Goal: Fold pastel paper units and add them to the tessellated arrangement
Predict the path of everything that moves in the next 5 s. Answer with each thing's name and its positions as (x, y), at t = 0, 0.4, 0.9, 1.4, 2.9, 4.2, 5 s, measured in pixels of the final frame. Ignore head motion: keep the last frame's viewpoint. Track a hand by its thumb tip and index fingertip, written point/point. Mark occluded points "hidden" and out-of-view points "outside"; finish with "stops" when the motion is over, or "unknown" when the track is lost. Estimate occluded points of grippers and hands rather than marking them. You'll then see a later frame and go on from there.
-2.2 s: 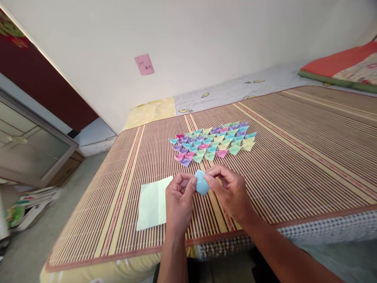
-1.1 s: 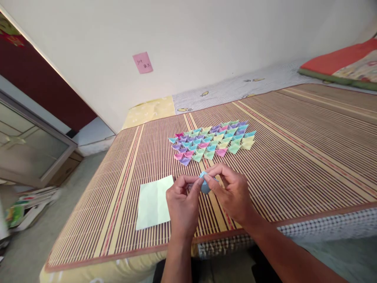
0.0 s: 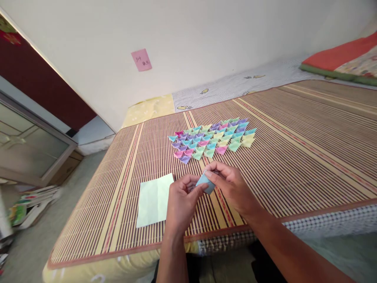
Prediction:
light blue folded origami paper: (206, 184) (206, 186) (201, 180) (199, 179) (208, 167) (204, 177) (203, 175)
left hand: (209, 182)/(206, 184) (211, 181)/(207, 186) (202, 176)/(197, 184) (193, 171)/(193, 179) (209, 174)/(211, 179) (205, 178)/(207, 179) (205, 176)/(203, 182)

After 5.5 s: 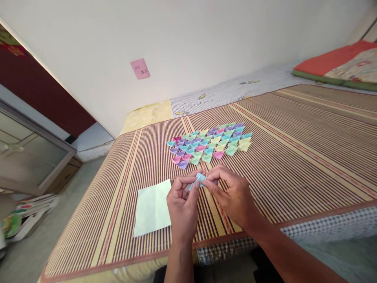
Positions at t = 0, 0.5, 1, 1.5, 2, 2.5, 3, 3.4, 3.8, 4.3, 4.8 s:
light blue folded origami paper: (200, 180) (195, 181) (196, 181) (196, 182) (203, 183) (206, 184) (207, 189) (199, 182) (198, 186) (202, 184) (193, 177)
left hand: (202, 180)/(199, 182) (189, 178)/(189, 178) (192, 178)/(189, 177) (192, 178)/(189, 174) (206, 183)/(202, 180) (204, 185)/(205, 190) (207, 185)/(206, 194) (196, 179)/(197, 189) (194, 180)/(195, 187) (198, 179)/(199, 187) (191, 178)/(189, 186)
right hand: (204, 178)/(208, 186) (202, 182)/(204, 188) (199, 183)/(203, 188) (200, 182)/(200, 188) (207, 174)/(207, 181) (208, 174)/(209, 183) (205, 181)/(207, 189) (199, 180)/(203, 190) (201, 180)/(206, 190) (200, 178)/(209, 191) (196, 185)/(207, 196)

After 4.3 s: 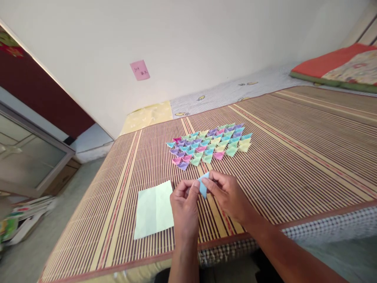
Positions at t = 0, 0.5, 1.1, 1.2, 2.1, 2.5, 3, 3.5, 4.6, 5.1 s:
light blue folded origami paper: (203, 185) (195, 178) (200, 182) (199, 182) (206, 182) (203, 180) (200, 178) (197, 177) (199, 182) (201, 188)
left hand: (199, 180)/(201, 188) (193, 179)/(191, 187) (196, 178)/(194, 188) (196, 179)/(194, 186) (202, 177)/(209, 181) (204, 179)/(208, 181) (199, 179)/(198, 178) (202, 183)/(196, 176) (198, 180)/(192, 175) (197, 181)/(196, 185)
right hand: (202, 179)/(210, 192) (198, 187)/(208, 197) (203, 179)/(204, 182) (202, 182)/(202, 182) (211, 179)/(201, 179) (211, 179)/(200, 178) (208, 178)/(202, 179) (204, 179)/(198, 181) (202, 179)/(203, 179) (199, 185)/(200, 190)

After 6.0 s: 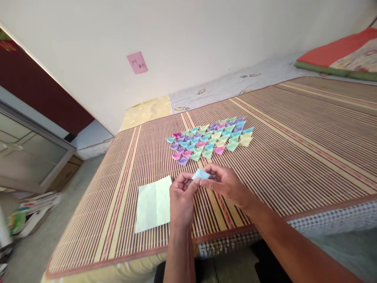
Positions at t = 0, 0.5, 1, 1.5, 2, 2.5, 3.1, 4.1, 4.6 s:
left hand: (201, 177)/(196, 180) (199, 175)/(191, 165) (204, 177)/(201, 174) (204, 178)/(198, 176) (198, 177)/(196, 178) (202, 176)/(195, 177) (200, 176)/(198, 179) (198, 174)/(198, 178) (194, 174)/(194, 177)
right hand: (198, 184)/(202, 180) (207, 174)/(203, 178) (211, 176)/(200, 176) (211, 176)/(198, 172) (203, 175)/(204, 180) (204, 174)/(207, 176) (200, 174)/(199, 179) (205, 172)/(206, 183) (205, 173)/(198, 177)

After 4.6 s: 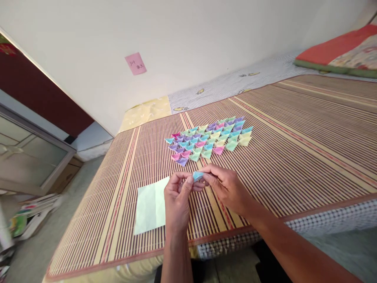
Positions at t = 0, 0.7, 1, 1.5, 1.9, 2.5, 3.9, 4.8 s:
light blue folded origami paper: (198, 176) (203, 184) (203, 183) (202, 180) (202, 179) (201, 181) (203, 177) (200, 178)
left hand: (192, 175)/(193, 178) (204, 178)/(204, 183) (203, 177)/(204, 183) (203, 176)/(199, 180) (201, 177)/(200, 179) (202, 177)/(201, 178) (197, 177)/(200, 177) (193, 175)/(190, 177)
right hand: (203, 174)/(196, 178) (203, 176)/(200, 182) (207, 173)/(206, 180) (210, 168)/(208, 176) (208, 174)/(204, 174) (207, 173)/(198, 175) (206, 176)/(204, 180) (202, 178)/(199, 177)

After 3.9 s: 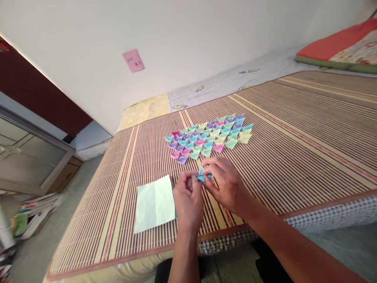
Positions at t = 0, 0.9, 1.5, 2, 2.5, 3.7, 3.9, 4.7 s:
light blue folded origami paper: (203, 175) (200, 176) (203, 181) (202, 184) (199, 181) (197, 183) (197, 183) (194, 184)
left hand: (197, 175)/(200, 175) (193, 173)/(190, 176) (198, 176)/(195, 178) (191, 168)/(204, 173) (194, 175)/(201, 165) (189, 175)/(199, 168) (189, 175)/(199, 168) (186, 174)/(195, 165)
right hand: (206, 174)/(204, 178) (202, 176)/(199, 175) (203, 177)/(202, 179) (203, 176)/(202, 184) (200, 178)/(197, 184) (200, 183)/(194, 187) (199, 183)/(193, 187) (204, 178)/(200, 180)

